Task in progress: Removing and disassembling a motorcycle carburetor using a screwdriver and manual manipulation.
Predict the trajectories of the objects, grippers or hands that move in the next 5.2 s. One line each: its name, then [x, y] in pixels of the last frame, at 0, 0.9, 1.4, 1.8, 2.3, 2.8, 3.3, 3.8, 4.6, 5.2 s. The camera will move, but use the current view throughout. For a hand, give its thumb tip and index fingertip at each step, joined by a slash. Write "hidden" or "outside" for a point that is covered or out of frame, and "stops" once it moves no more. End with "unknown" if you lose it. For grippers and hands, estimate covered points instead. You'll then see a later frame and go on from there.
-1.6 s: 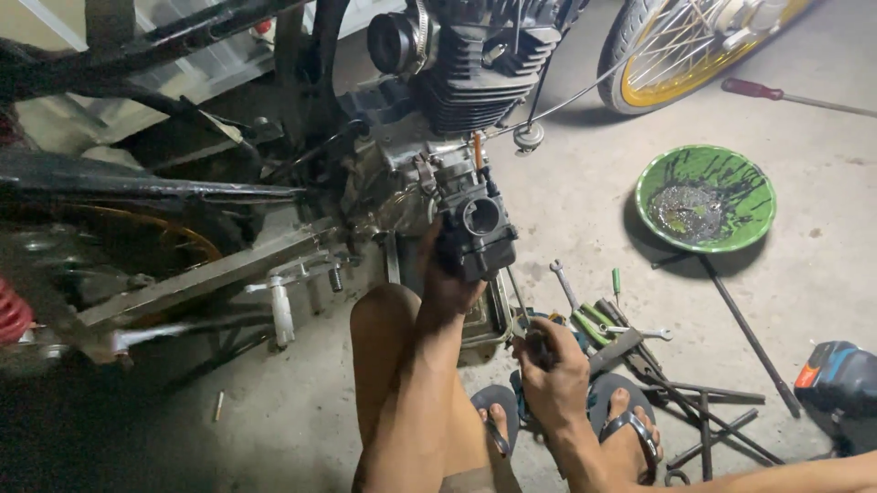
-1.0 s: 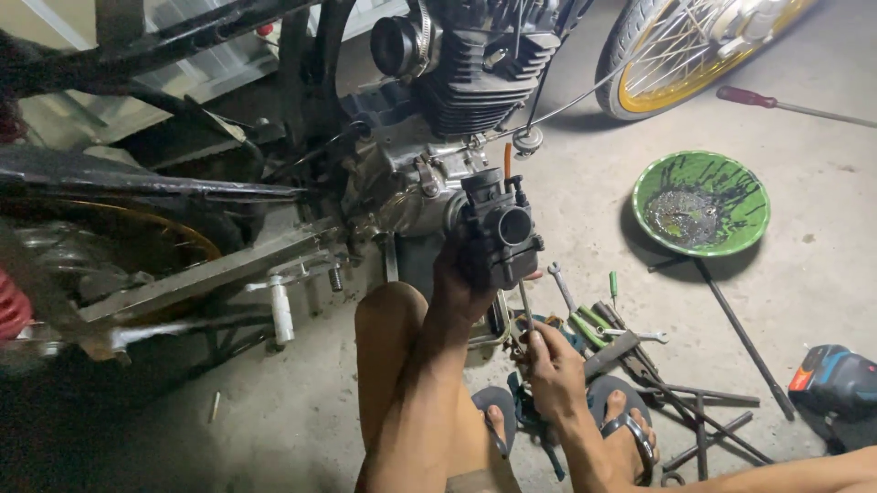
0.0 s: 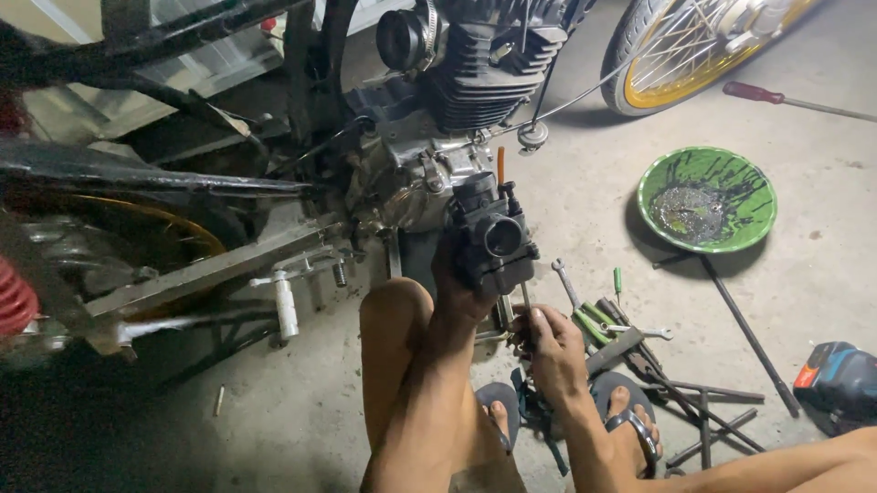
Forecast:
dark carburetor body: [489, 233] [469, 244] [477, 240] [483, 245] [480, 245] [482, 246] [483, 248] [464, 236] [467, 233] [470, 223]
carburetor float bowl: [504, 275] [480, 281] [490, 278] [494, 285] [493, 284] [494, 286] [495, 290] [479, 271] [484, 274] [483, 262]
yellow and black screwdriver: [530, 326] [530, 308] [513, 324] [519, 331] [513, 326] [516, 327] [523, 326] [594, 334] [530, 313] [517, 324]
rectangular metal tray: [440, 281] [440, 281] [440, 281] [440, 281] [440, 281] [440, 281] [440, 281] [440, 281] [440, 281] [487, 273]
left hand: [460, 226]/[470, 229] [423, 233]/[472, 212] [432, 237]/[479, 205] [449, 236]/[494, 207] [443, 221]/[498, 208] [445, 230]/[492, 207] [437, 230]/[502, 211] [429, 228]/[451, 214] [426, 233]/[446, 224] [425, 209]/[448, 205]
right hand: [531, 312]/[519, 311] [513, 300]/[516, 294] [519, 253]/[516, 258] [522, 261]/[520, 266] [522, 260]/[522, 263] [521, 261]/[522, 268] [523, 271]/[528, 272] [594, 289]/[596, 291] [516, 312]/[525, 311] [512, 318]/[518, 321]

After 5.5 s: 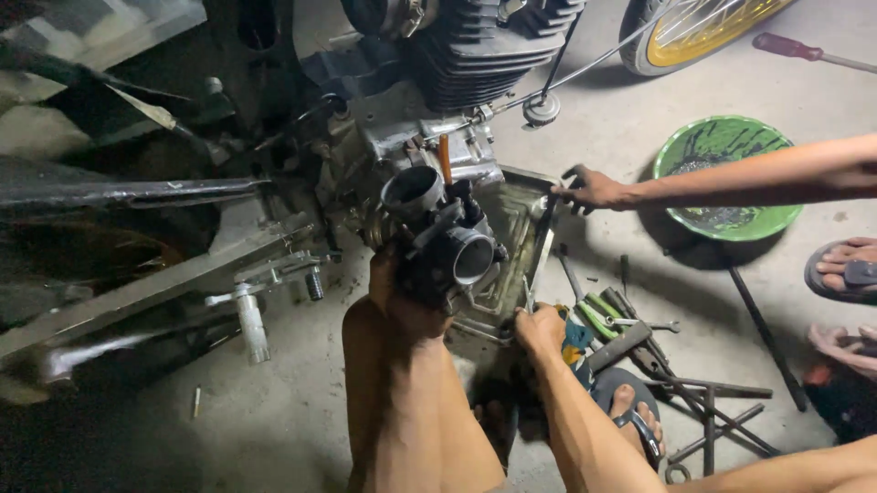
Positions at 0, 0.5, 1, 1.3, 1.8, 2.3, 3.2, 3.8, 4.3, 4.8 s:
dark carburetor body: [441, 244] [442, 244] [426, 206] [432, 184] [452, 168] [482, 160] [466, 167] stops
carburetor float bowl: [447, 292] [441, 291] [428, 255] [441, 232] [457, 223] [493, 215] [473, 225] [472, 229] [481, 223] [479, 226]
yellow and black screwdriver: [532, 315] [550, 317] [572, 312] [552, 334] [518, 337] [510, 325] [521, 318] [519, 311] [526, 301] [529, 281]
rectangular metal tray: [496, 255] [525, 243] [538, 236] stops
left hand: [390, 218]/[419, 216] [391, 228]/[414, 227] [374, 203]/[389, 208] [382, 199]/[389, 179] [425, 190]/[442, 174] [466, 173]/[438, 115] [443, 179]/[422, 129] [442, 184]/[428, 142] [472, 187]/[458, 167] [477, 201]/[441, 173]
right hand: [521, 308]/[531, 312] [536, 307]/[548, 310] [552, 304]/[567, 308] [541, 321]/[542, 322] [507, 348]/[517, 318] [503, 347]/[513, 302] [520, 332]/[524, 299] [506, 313]/[513, 307] [518, 245]/[516, 231] [510, 229]/[512, 229]

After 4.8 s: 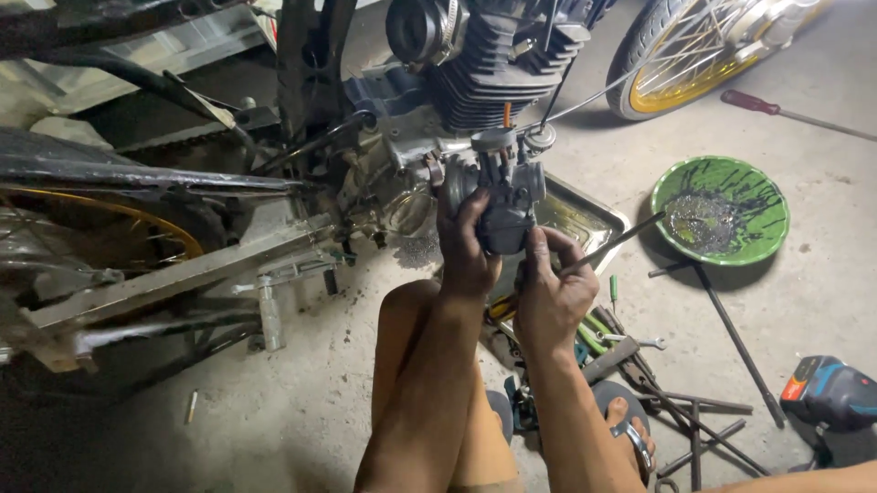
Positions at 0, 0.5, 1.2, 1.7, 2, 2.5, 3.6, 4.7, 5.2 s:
dark carburetor body: [499, 185] [499, 184] [499, 180] [513, 180] [516, 179] [520, 182] [548, 187] [573, 211] [572, 212]
carburetor float bowl: [507, 231] [508, 231] [509, 229] [524, 229] [525, 225] [525, 234] [551, 238] [572, 257] [573, 266]
yellow and black screwdriver: [551, 279] [555, 274] [562, 307] [601, 305] [599, 301] [674, 337] hidden hidden hidden
left hand: [505, 210]/[477, 185] [516, 221]/[490, 192] [478, 182]/[471, 171] [492, 178]/[495, 163] [499, 175]/[494, 154] [509, 204]/[481, 151] [531, 201]/[507, 154] [565, 206]/[536, 165] [564, 210]/[539, 166]
right hand: [535, 234]/[535, 235] [532, 232]/[533, 233] [556, 253]/[556, 250] [597, 305]/[595, 304] [596, 304]/[594, 304] [671, 338]/[679, 333] [613, 382]/[632, 398] [546, 274]/[573, 223] [539, 279]/[575, 231]

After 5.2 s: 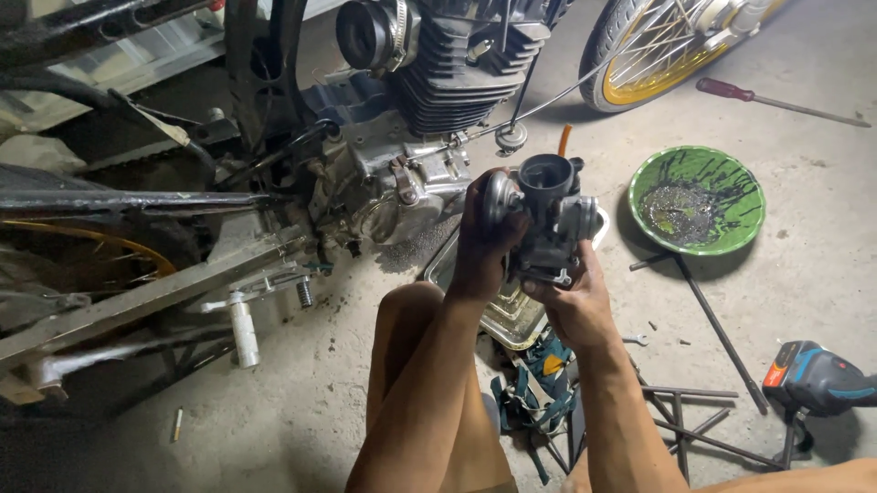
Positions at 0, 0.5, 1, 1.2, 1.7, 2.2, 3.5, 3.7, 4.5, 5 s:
dark carburetor body: [543, 212] [508, 177] [486, 178] [488, 179] [484, 182] [483, 181] [479, 182] [469, 175] [474, 192] [484, 200]
carburetor float bowl: [547, 267] [551, 258] [579, 267] [583, 276] [584, 294] [567, 287] [570, 209] [567, 169] [528, 376] hidden
left hand: [533, 211]/[508, 166] [463, 194]/[481, 180] [436, 185]/[470, 169] [433, 187]/[472, 173] [435, 187]/[477, 172] [432, 189]/[475, 175] [427, 187]/[470, 175] [424, 185]/[466, 172] [448, 206]/[480, 182] [455, 205]/[490, 188]
right hand: [513, 282]/[548, 231] [529, 293]/[564, 235] [557, 305]/[594, 234] [563, 316]/[598, 235] [574, 333]/[605, 241] [553, 330]/[584, 245] [574, 247]/[571, 185] [589, 213]/[558, 153] [522, 384]/[549, 347] [555, 318]/[588, 302]

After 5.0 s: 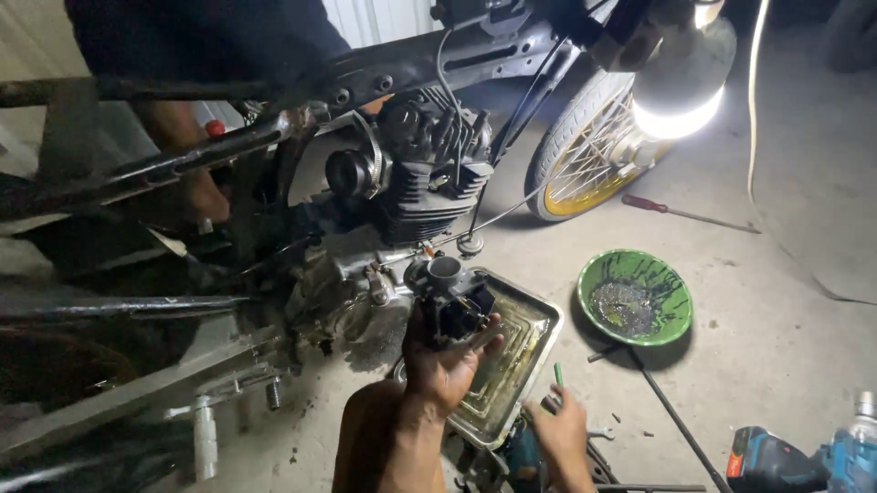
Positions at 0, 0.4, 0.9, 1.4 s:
glowing LED light bulb: [681, 85] [684, 79] [667, 86] [584, 84]
left hand: [424, 302]/[454, 287] [440, 304]/[451, 281] [440, 303]/[454, 282] [470, 335]/[448, 280]
right hand: [526, 404]/[556, 386] [676, 93]/[712, 62] [660, 49]/[667, 24] [607, 6]/[642, 12]

